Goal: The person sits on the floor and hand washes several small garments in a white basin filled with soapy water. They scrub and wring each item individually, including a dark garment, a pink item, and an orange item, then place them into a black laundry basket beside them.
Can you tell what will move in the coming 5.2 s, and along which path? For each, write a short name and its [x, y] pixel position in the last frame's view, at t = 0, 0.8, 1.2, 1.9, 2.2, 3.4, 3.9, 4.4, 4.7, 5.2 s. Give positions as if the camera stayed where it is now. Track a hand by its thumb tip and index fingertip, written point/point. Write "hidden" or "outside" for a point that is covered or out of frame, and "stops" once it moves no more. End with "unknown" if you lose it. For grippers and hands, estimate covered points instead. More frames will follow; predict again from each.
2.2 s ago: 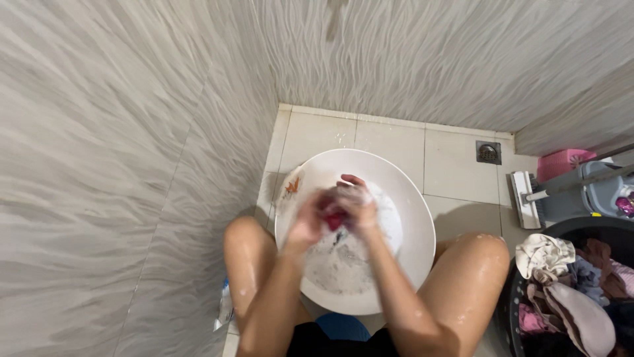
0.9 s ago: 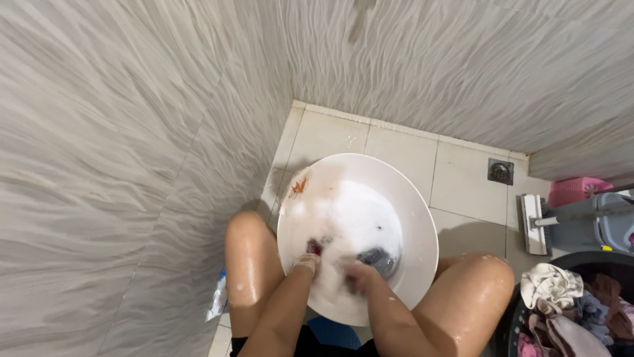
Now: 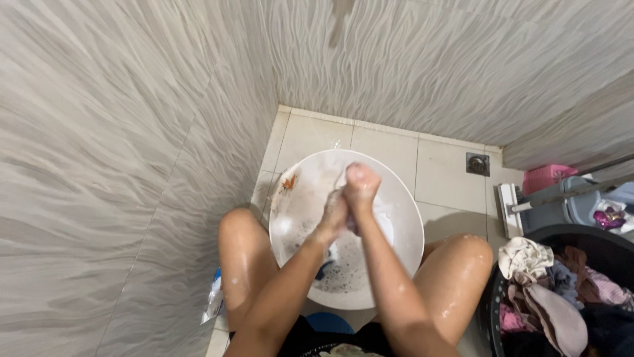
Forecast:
small dark pink garment: [351, 213] [335, 201] [344, 219] [344, 217] [362, 201] [344, 205] [348, 216] [344, 205] [321, 200] [306, 230]
left hand: [350, 188]/[359, 198] [312, 177]/[327, 179] [339, 192]/[346, 199] [346, 207]/[339, 204] [337, 201]/[344, 205] [317, 192]/[348, 193] [348, 195]/[353, 194] [326, 188]/[340, 196] [300, 183]/[311, 191] [325, 242]/[320, 243]
right hand: [349, 169]/[348, 176] [346, 199]/[345, 192] [344, 182]/[342, 191] [352, 214]/[345, 204] [384, 183]/[378, 180] [364, 207]/[360, 196] [347, 184]/[346, 185] [356, 173]/[354, 189] [366, 182]/[365, 199] [311, 233]/[310, 246]

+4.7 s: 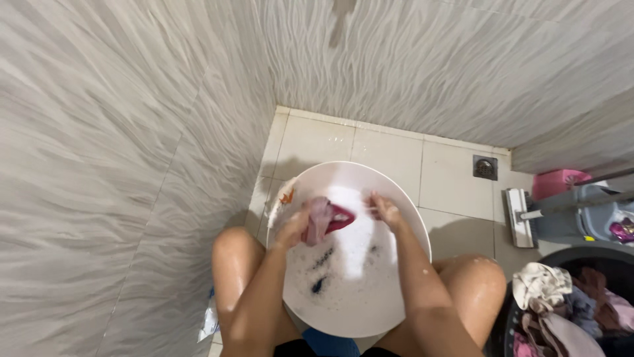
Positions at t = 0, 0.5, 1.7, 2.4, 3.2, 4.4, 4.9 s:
small dark pink garment: [326, 218] [311, 246] [330, 244] [349, 216] [358, 238] [352, 241] [340, 229]
left hand: [304, 200]/[316, 208] [330, 260]/[325, 259] [324, 220]/[331, 224] [326, 199]/[344, 200] [346, 248]/[356, 251] [348, 212]/[354, 222] [347, 207]/[353, 217]
right hand: [375, 197]/[373, 214] [315, 250]/[315, 264] [339, 273]/[344, 273] [351, 217]/[351, 206] [390, 189]/[387, 192] [359, 197]/[358, 202] [346, 203]/[345, 208]

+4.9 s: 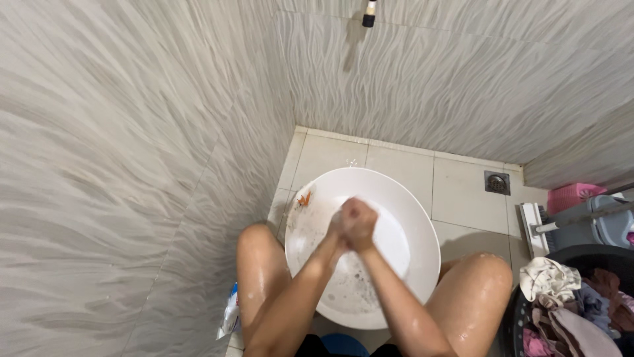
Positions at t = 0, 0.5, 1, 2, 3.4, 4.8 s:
small dark pink garment: [351, 223] [341, 224] [319, 265] [367, 246] [362, 246] [358, 231]
left hand: [356, 205]/[362, 214] [337, 225]/[342, 222] [343, 288]/[336, 284] [372, 227]/[370, 245] [361, 226]/[364, 229] [332, 213]/[346, 214]
right hand: [356, 197]/[355, 202] [382, 197]/[385, 210] [346, 258]/[349, 269] [369, 191]/[368, 195] [375, 252]/[367, 239] [381, 227]/[374, 220]

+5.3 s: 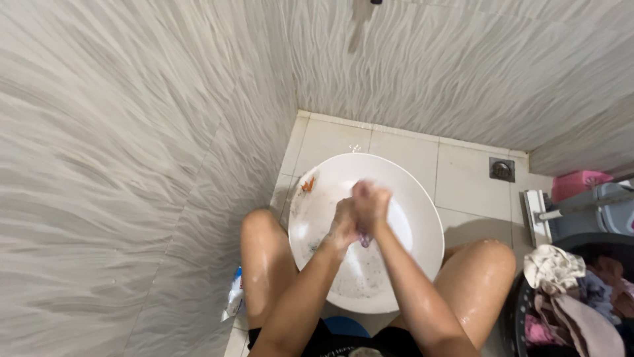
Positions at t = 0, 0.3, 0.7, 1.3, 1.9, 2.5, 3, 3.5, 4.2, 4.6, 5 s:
small dark pink garment: [364, 226] [367, 221] [367, 196] [315, 245] [346, 225] [355, 216] [361, 218] [381, 222] [367, 214] [364, 204] [351, 203]
left hand: [362, 201]/[367, 203] [362, 198]/[369, 203] [340, 190]/[350, 192] [322, 229]/[323, 236] [341, 208]/[343, 213] [356, 199]/[361, 204] [357, 206]/[364, 215] [365, 193]/[373, 197] [358, 185]/[371, 189] [347, 199]/[354, 192] [336, 190]/[342, 191]
right hand: [362, 184]/[364, 189] [373, 170]/[372, 179] [394, 153]/[379, 167] [372, 237]/[376, 237] [351, 219]/[342, 206] [358, 186]/[356, 193] [366, 171]/[363, 180] [362, 189]/[362, 189] [380, 164]/[380, 170] [391, 188]/[394, 195] [395, 188]/[395, 194]

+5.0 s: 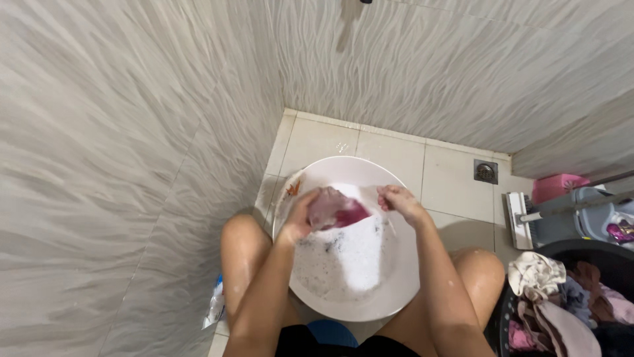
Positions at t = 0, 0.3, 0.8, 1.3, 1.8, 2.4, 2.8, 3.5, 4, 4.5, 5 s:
small dark pink garment: [337, 210] [318, 234] [337, 230] [346, 221] [336, 225] [341, 213] [329, 224] [330, 214] [349, 229] [348, 243] [337, 227]
left hand: [321, 197]/[328, 197] [325, 262]/[320, 259] [338, 232]/[337, 229] [353, 202]/[355, 210] [352, 220]/[355, 222] [338, 189]/[346, 193] [347, 205]/[353, 205] [286, 193]/[304, 191] [350, 212]/[356, 225] [329, 249]/[318, 245] [334, 201]/[345, 204]
right hand: [382, 194]/[381, 200] [361, 244]/[362, 248] [340, 215]/[340, 220] [351, 190]/[349, 195] [364, 241]/[357, 238] [341, 211]/[344, 199] [347, 202]/[349, 206] [370, 209]/[373, 212] [349, 180]/[353, 181] [370, 261]/[359, 249] [357, 207]/[347, 215]

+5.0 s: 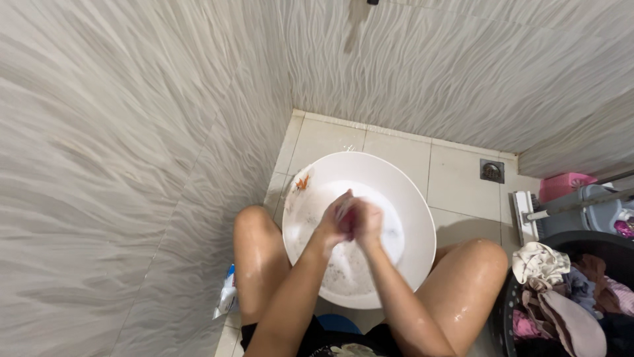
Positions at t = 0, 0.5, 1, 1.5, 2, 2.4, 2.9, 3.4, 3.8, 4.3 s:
small dark pink garment: [348, 218] [354, 220] [384, 237] [357, 220] [365, 212] [352, 216] [387, 196] [478, 236] [579, 281] [579, 281]
left hand: [345, 195]/[355, 198] [332, 215]/[339, 218] [340, 245]/[331, 228] [356, 236]/[349, 211] [380, 208]/[375, 195] [376, 205]/[379, 210] [401, 185]/[395, 185] [524, 240]/[530, 235] [366, 217]/[366, 215] [339, 265]/[337, 266]
right hand: [367, 199]/[357, 207] [375, 182]/[376, 190] [349, 269]/[352, 267] [374, 208]/[365, 215] [375, 200]/[369, 205] [335, 243]/[336, 238] [374, 213]/[370, 212] [559, 239]/[552, 238] [440, 213]/[432, 205] [384, 231]/[383, 228]

